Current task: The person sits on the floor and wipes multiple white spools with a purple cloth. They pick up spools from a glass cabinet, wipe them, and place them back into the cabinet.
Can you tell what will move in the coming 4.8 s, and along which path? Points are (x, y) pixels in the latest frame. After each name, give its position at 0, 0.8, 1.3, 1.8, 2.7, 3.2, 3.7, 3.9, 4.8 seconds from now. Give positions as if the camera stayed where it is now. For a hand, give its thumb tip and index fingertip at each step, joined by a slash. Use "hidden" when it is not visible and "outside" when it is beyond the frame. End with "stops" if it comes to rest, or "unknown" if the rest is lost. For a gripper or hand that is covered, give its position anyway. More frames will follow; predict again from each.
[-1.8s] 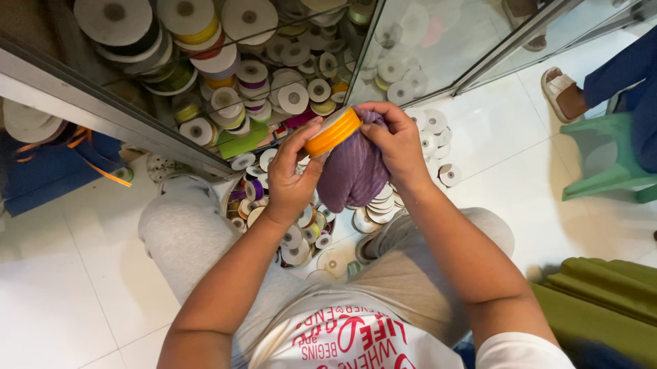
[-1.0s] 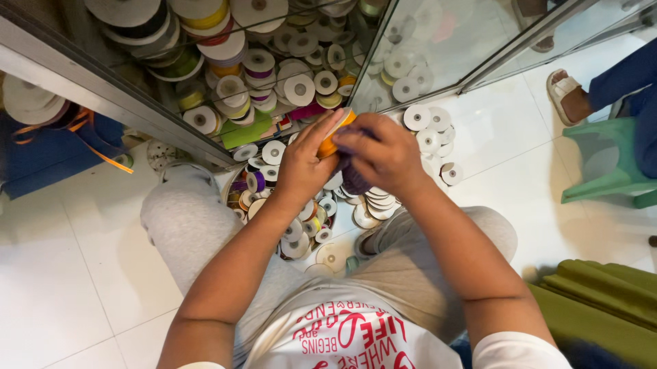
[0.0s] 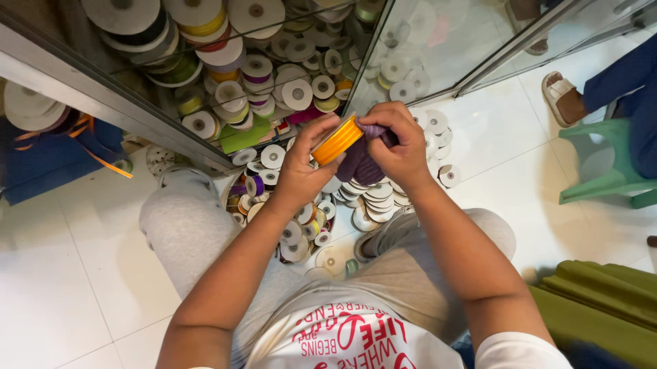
orange ribbon spool: (337, 139) (332, 142) (335, 142) (334, 140) (325, 133) (327, 145) (293, 51) (269, 12) (269, 12)
purple cloth: (364, 155) (349, 157) (361, 162) (363, 151) (345, 175) (348, 187) (363, 169) (359, 179) (431, 166)
left hand: (344, 162)/(334, 124) (341, 158)/(340, 124) (348, 160)/(338, 129) (343, 160)/(341, 121) (330, 146)/(315, 110) (321, 131)/(326, 121) (297, 53)/(285, 51) (268, 53)/(248, 48) (301, 43)/(311, 44)
right hand: (369, 136)/(362, 126) (364, 143)/(353, 129) (356, 140)/(356, 121) (364, 140)/(355, 128) (365, 152)/(355, 139) (338, 183)/(342, 109) (345, 167)/(346, 119) (349, 167)/(344, 131) (447, 155)/(443, 150)

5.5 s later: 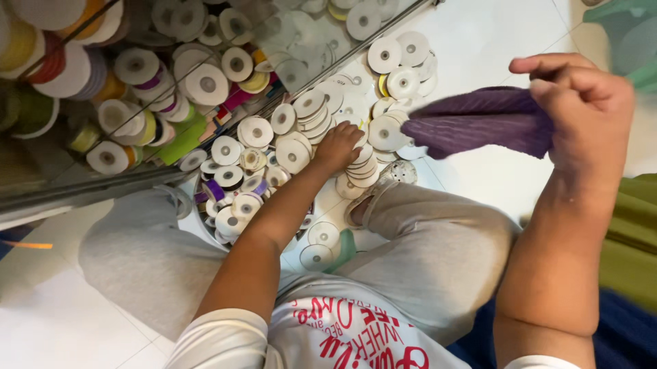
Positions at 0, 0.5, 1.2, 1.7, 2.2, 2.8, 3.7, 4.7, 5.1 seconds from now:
purple cloth: (480, 121) (542, 108) (503, 103) (491, 95) (492, 90) (429, 100) (235, 130) (237, 170) (239, 182)
thin white spool with blue pin: hidden hidden hidden hidden (358, 118) (323, 111) (230, 157) (169, 174) (183, 175)
left hand: (364, 155)/(365, 139) (369, 122)/(373, 97) (372, 125)/(372, 115) (356, 140)/(366, 121) (357, 131)/(366, 123) (296, 119)/(315, 103) (183, 180)/(221, 101) (101, 181)/(153, 136) (115, 172)/(184, 129)
right hand: (537, 94)/(557, 123) (564, 105)/(609, 88) (530, 106)/(556, 95) (521, 102)/(542, 89) (523, 99)/(551, 86) (444, 88)/(524, 19) (229, 149)/(235, 130) (228, 196)/(210, 193) (237, 204)/(223, 200)

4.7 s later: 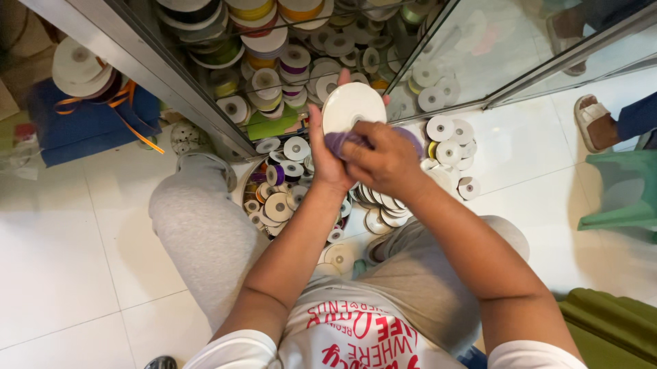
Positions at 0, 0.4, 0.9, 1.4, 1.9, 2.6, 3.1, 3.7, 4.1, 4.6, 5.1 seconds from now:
orange ribbon spool: (300, 6) (300, 6) (300, 6) (300, 6) (300, 6) (300, 6) (300, 6) (300, 6) (300, 6) (300, 6) outside
purple cloth: (370, 144) (368, 152) (370, 133) (359, 150) (380, 133) (393, 145) (389, 152) (371, 129) (367, 144) (402, 132) (407, 142)
thin white spool with blue pin: (354, 117) (365, 120) (376, 127) (333, 112) (342, 118) (347, 121) (346, 122) (360, 126) (367, 121) (369, 123) (371, 127)
left hand: (306, 104)/(363, 87) (328, 99)/(382, 92) (342, 103)/(389, 94) (281, 100)/(331, 73) (291, 107)/(328, 79) (298, 113)/(331, 83) (301, 116)/(331, 82) (325, 104)/(360, 93) (336, 105)/(377, 100) (358, 113)/(362, 104) (331, 23)/outside
right hand: (349, 162)/(340, 154) (355, 169)/(350, 161) (371, 151)/(368, 145) (361, 167)/(356, 161) (380, 141)/(378, 130) (367, 141)/(385, 126) (369, 134)/(382, 130) (370, 140)/(368, 125) (365, 153)/(362, 139) (396, 118)/(405, 105) (393, 133)/(403, 121)

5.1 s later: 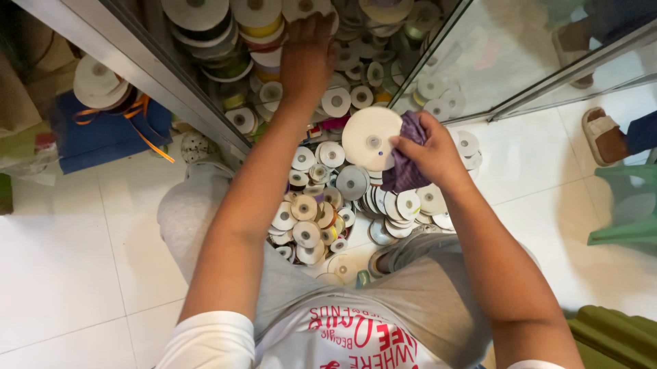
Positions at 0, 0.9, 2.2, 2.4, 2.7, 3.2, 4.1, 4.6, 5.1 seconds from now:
orange ribbon spool: (307, 10) outside (252, 3) stops
purple cloth: (408, 154) (399, 154) (393, 150) (395, 152) stops
thin white spool with blue pin: (373, 138) (363, 139) (356, 136) (357, 139) (362, 139) stops
white ribbon spool: hidden (327, 8) (306, 9) (309, 13) (342, 35) (358, 51) stops
white spool with lavender ribbon: hidden hidden hidden hidden (310, 20) (313, 18) (316, 48) (322, 61) (315, 38)
left hand: (334, 40)/(337, 9) (327, 45)/(322, 16) (312, 46)/(335, 13) (334, 46)/(333, 8) (343, 74)/(368, 46) (312, 31)/(317, 3) (358, 96)/(340, 44) (356, 92)/(338, 46) (299, 44)/(298, 42)
right hand: (394, 145)/(404, 133) (385, 144)/(395, 133) (379, 142)/(388, 130) (381, 146)/(390, 132) (386, 147)/(395, 133) (385, 150)/(396, 136) (390, 145)/(400, 133) (388, 147)/(400, 136) (388, 148)/(397, 131)

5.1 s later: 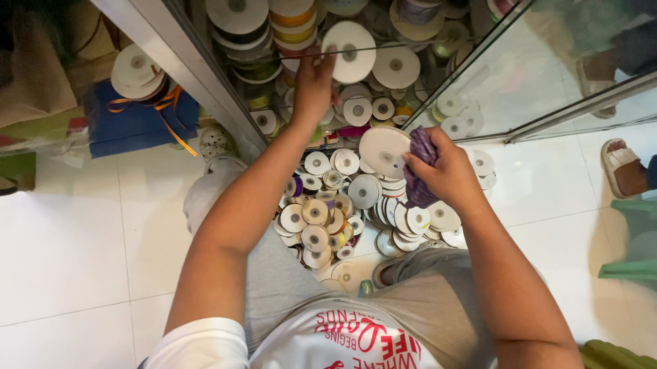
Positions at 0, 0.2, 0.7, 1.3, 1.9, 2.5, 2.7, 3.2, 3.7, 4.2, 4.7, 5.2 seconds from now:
purple cloth: (420, 169) (417, 170) (413, 170) (413, 172) (415, 173) (422, 169) (442, 168) (412, 133) (412, 151) (434, 177) (442, 168) (441, 167)
thin white spool with blue pin: (386, 152) (383, 154) (380, 156) (379, 157) (382, 159) (387, 156) (412, 139) (408, 138) (412, 133) (410, 139) (366, 61) (355, 50)
white ribbon spool: (395, 66) (395, 66) (395, 66) (390, 66) (358, 49) (342, 39) (343, 38) (343, 38) (343, 38) (343, 38) (343, 38) hidden
white spool with lavender ribbon: (348, 51) (320, 20) (292, 1) (292, 1) (292, 1) (292, 1) (292, 1) hidden hidden hidden hidden hidden
left hand: (331, 56)/(330, 53) (304, 35)/(311, 39) (304, 23)/(330, 30) (388, 99)/(400, 77) (365, 91)/(391, 69) (367, 77)/(384, 58) (393, 111)/(406, 114) (387, 113)/(410, 108) (392, 136)/(407, 129) (386, 128)/(397, 125) (352, 59)/(356, 71) (360, 70)/(374, 83)
right hand: (408, 163)/(419, 148) (405, 165)/(416, 150) (400, 165)/(410, 151) (400, 167)/(411, 153) (402, 170)/(412, 154) (409, 167)/(416, 153) (440, 146)/(452, 130) (405, 150)/(409, 135) (411, 147)/(414, 135) (442, 138)/(451, 129) (442, 141)/(449, 134) (436, 151)/(444, 142)

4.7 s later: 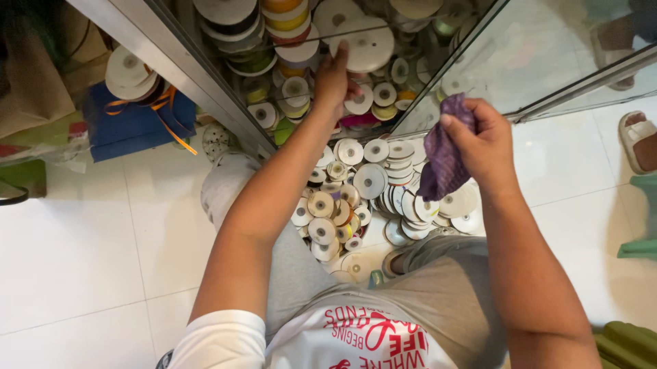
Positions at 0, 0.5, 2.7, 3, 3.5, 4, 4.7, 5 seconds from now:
purple cloth: (447, 152) (445, 151) hidden (529, 158) (510, 153) (539, 147) (525, 151) (493, 142)
thin white spool with blue pin: (361, 44) (350, 34) hidden hidden hidden hidden hidden hidden
thin white spool with orange ribbon: (399, 150) (399, 150) (399, 150) (399, 150) (399, 150) (399, 150) (414, 152) (408, 153)
left hand: (346, 44)/(352, 56) (357, 55)/(372, 68) (452, 207)/(441, 204) (376, 180)/(391, 179) (367, 185)/(380, 185) (412, 187)/(426, 180) (403, 160)/(407, 159) (413, 159)/(409, 154)

